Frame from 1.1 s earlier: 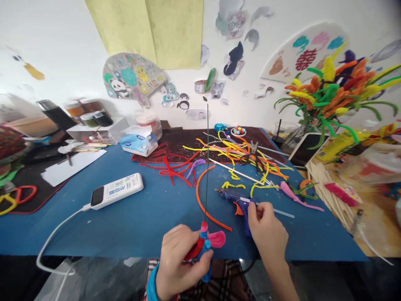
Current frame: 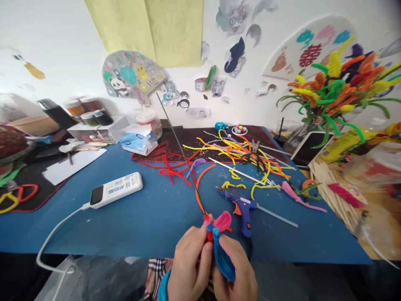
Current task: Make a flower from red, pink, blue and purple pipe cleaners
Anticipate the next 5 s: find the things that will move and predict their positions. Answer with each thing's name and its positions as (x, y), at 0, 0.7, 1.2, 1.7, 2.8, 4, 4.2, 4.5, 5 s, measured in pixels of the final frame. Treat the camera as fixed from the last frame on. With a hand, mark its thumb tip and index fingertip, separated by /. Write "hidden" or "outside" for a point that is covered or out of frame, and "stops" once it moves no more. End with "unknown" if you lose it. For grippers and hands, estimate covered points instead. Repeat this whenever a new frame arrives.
red, pink and blue pipe cleaner flower on wire stem: (212, 232) (213, 231) (212, 228) (211, 231) (213, 246) (219, 253) stops
left hand: (209, 246)/(216, 225) (208, 247)/(217, 224) (206, 243)/(215, 226) (206, 245)/(214, 225) (209, 261)/(218, 244) (220, 269)/(231, 250) (223, 274)/(232, 253) (221, 271)/(231, 261) (218, 264)/(226, 265)
right hand: (221, 258)/(220, 239) (223, 256)/(222, 237) (224, 255)/(217, 235) (224, 259)/(216, 235) (234, 279)/(218, 254) unknown

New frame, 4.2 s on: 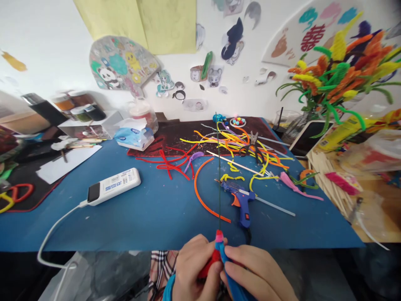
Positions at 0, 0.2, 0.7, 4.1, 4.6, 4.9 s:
red, pink and blue pipe cleaner flower on wire stem: (219, 247) (220, 246) (220, 244) (225, 279) (210, 257) (196, 249)
left hand: (222, 266)/(231, 245) (221, 262)/(230, 252) (218, 256)/(225, 256) (223, 283)/(224, 281) (211, 276)/(200, 228) unknown

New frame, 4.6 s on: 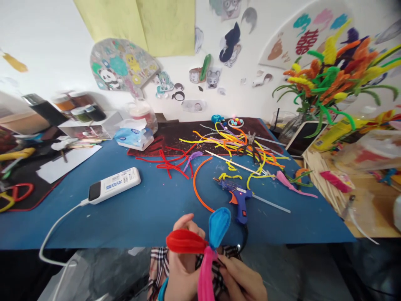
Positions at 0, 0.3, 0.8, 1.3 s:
red, pink and blue pipe cleaner flower on wire stem: (209, 249) (195, 243) (225, 244) (232, 273)
right hand: (222, 271)/(213, 258) (225, 271)/(213, 257) (250, 247)/(250, 218) outside

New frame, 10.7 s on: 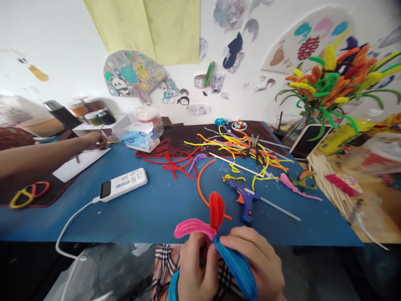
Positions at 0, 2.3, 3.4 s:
red, pink and blue pipe cleaner flower on wire stem: (214, 237) (161, 207) (195, 225)
purple pipe cleaner petal: (199, 157) (193, 154) (206, 143)
left hand: (210, 244)/(213, 246) (163, 210)/(167, 219) (192, 226)/(193, 229)
right hand: (236, 251)/(224, 244) (197, 160)/(196, 154) (206, 148)/(205, 144)

